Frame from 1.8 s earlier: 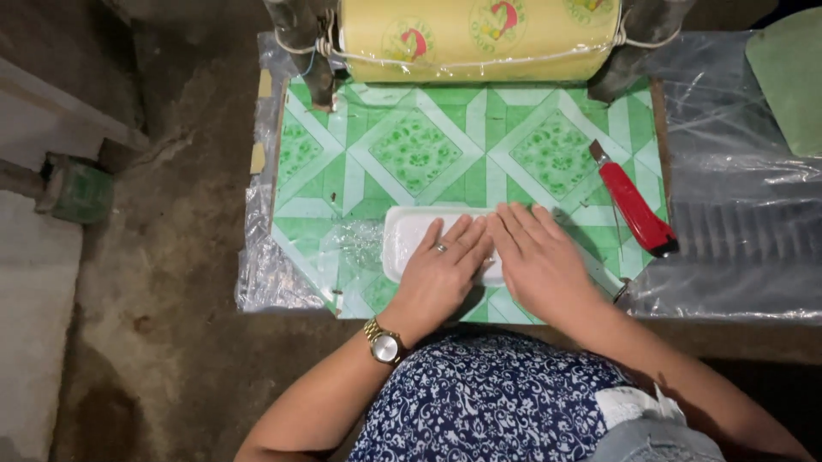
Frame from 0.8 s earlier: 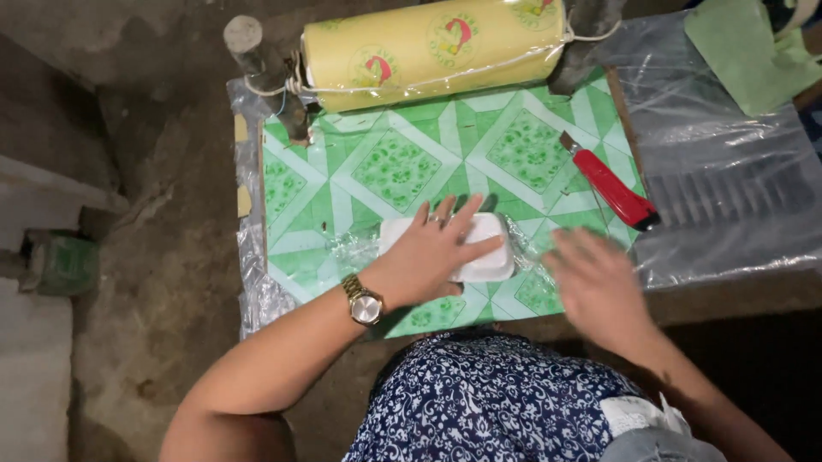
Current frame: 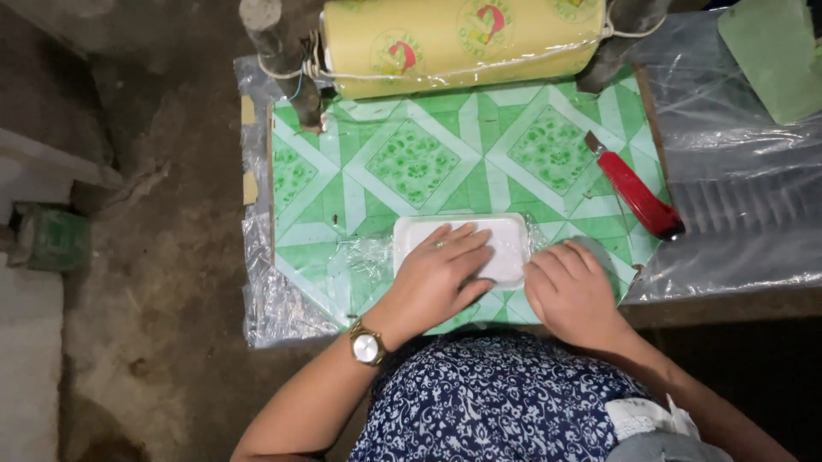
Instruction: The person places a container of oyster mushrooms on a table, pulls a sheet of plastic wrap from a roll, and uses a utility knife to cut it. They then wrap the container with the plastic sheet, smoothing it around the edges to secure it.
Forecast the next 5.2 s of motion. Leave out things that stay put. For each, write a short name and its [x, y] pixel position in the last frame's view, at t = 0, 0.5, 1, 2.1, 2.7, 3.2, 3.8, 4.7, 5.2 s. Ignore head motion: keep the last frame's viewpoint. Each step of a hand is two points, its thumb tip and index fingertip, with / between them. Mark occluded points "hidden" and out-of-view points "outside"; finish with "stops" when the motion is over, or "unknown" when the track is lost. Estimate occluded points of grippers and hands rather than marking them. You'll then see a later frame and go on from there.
left hand: [494, 285]/[491, 254] [508, 282]/[499, 257] [491, 244]/[499, 237] [477, 207]/[486, 202] [485, 221]/[497, 210] [500, 235]/[512, 231] [503, 258]/[507, 231] [507, 252]/[506, 237] [506, 253]/[502, 238]
right hand: [525, 276]/[530, 270] [549, 272]/[553, 269] [543, 267]/[552, 285] [501, 238]/[490, 229] [524, 239]/[529, 210] [546, 252]/[546, 197] [630, 332]/[609, 299] [602, 240]/[601, 234] [560, 271]/[562, 245]

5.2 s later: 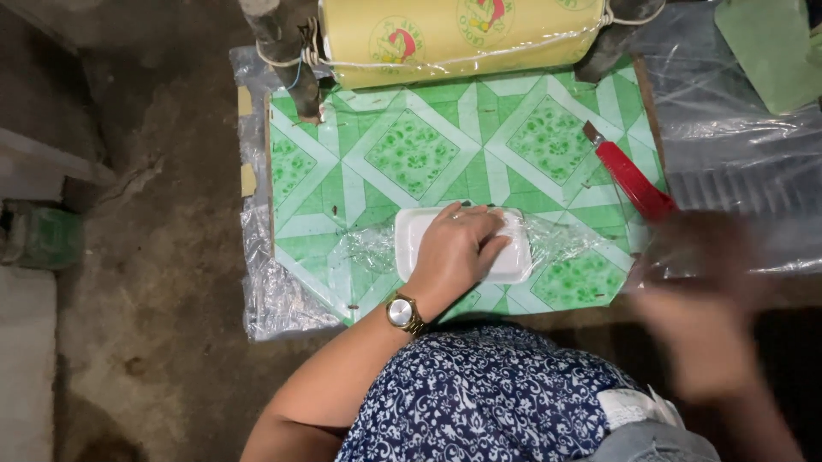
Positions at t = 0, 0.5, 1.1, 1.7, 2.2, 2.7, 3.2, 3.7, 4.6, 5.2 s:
white foam tray of oyster mushrooms: [462, 245] [460, 247] [461, 251] [460, 247] [460, 248] [457, 246] [463, 245] [518, 267] [516, 255] [483, 273]
clear plastic wrap sheet: [470, 245] [466, 244] [470, 251] [467, 249] [463, 250] [460, 249] [469, 247] [528, 260] [533, 233] [497, 249]
left hand: [508, 241]/[503, 225] [505, 239]/[504, 228] [501, 234]/[503, 226] [504, 243]/[500, 229] [502, 251]/[501, 222] [469, 277]/[480, 262] [483, 308]/[525, 249] [530, 244]/[562, 240] [513, 247]/[543, 211] [483, 262]/[513, 238]
right hand: [561, 258]/[563, 233] [570, 225]/[560, 226] [615, 238]/[621, 260] [514, 239]/[506, 213] [517, 234]/[510, 211] [520, 276]/[504, 254] [525, 283]/[509, 257] [626, 245]/[588, 227] [621, 130]/[623, 118] [573, 126]/[580, 130]

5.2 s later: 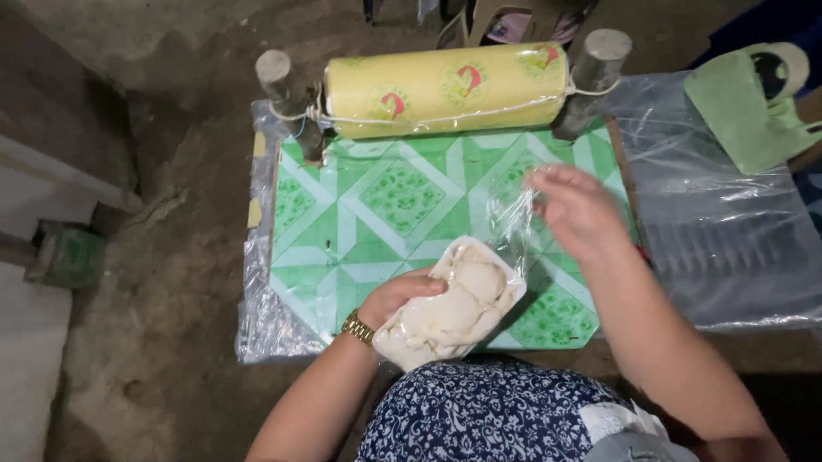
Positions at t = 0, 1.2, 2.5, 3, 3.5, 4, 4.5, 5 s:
white foam tray of oyster mushrooms: [452, 304] [454, 308] [493, 319] [506, 301] [519, 300] [480, 303] [498, 331] [508, 340]
clear plastic wrap sheet: [466, 282] [466, 282] [499, 288] [512, 275] [524, 280] [490, 286] [517, 301] [508, 338]
left hand: [451, 293]/[482, 273] [446, 287]/[473, 274] [471, 316]/[474, 264] [479, 286]/[492, 252] [490, 302]/[496, 270] [471, 291]/[497, 245] [473, 349]/[494, 275] [491, 348]/[512, 304]
right hand: [535, 176]/[541, 179] [510, 202]/[498, 207] [532, 265]/[511, 277] [546, 290]/[534, 272] [567, 278]/[536, 264] [530, 286]/[520, 296] [586, 188]/[572, 206] [527, 255]/[532, 280]

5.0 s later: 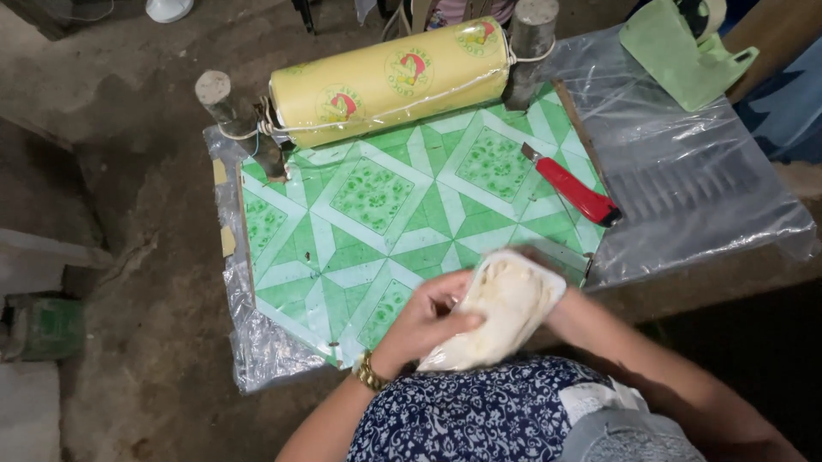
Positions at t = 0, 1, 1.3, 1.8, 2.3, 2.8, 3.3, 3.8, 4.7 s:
white foam tray of oyster mushrooms: [498, 312] [448, 285] [433, 315] [440, 307] [432, 321] [441, 311] [443, 305] [440, 303] [468, 307]
clear plastic wrap sheet: [498, 309] [442, 282] [427, 302] [438, 292] [438, 302] [445, 296] [444, 294] [454, 273] [477, 270]
left hand: [482, 322]/[496, 276] [425, 321]/[431, 310] [430, 322]/[445, 275] [412, 284]/[421, 247] [415, 288]/[446, 265] [424, 277]/[453, 265] [436, 287]/[454, 250] [422, 299]/[440, 254] [449, 358]/[462, 283]
right hand: [500, 227]/[511, 250] [514, 283]/[483, 261] [485, 280]/[471, 275] [462, 255]/[445, 261] [437, 285]/[458, 275] [426, 288]/[451, 277] [451, 243]/[448, 228] [507, 172]/[502, 173] [515, 145]/[509, 182]

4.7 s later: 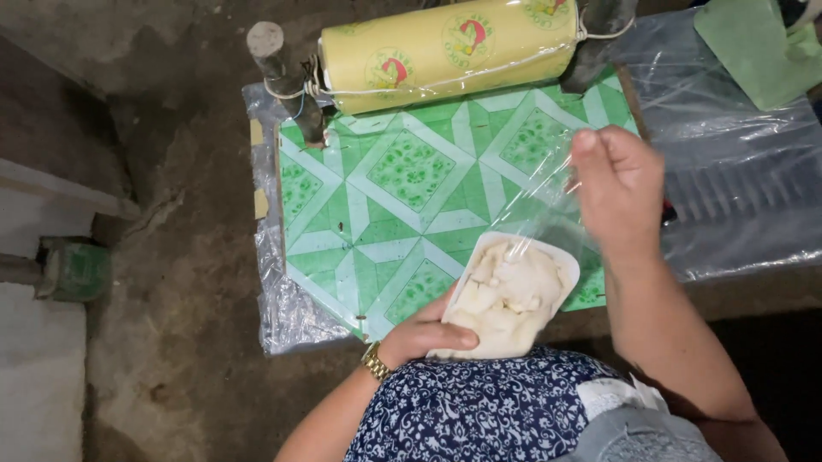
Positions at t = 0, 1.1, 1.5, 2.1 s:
white foam tray of oyster mushrooms: [507, 296] [520, 304] [529, 315] [506, 315]
clear plastic wrap sheet: [523, 259] [540, 260] [529, 313] [506, 315]
left hand: [484, 346]/[502, 270] [477, 358]/[497, 278] [485, 369]/[515, 287] [471, 313]/[492, 321]
right hand: [584, 128]/[570, 168] [602, 106]/[594, 149] [574, 295]/[534, 251] [538, 266]/[493, 250]

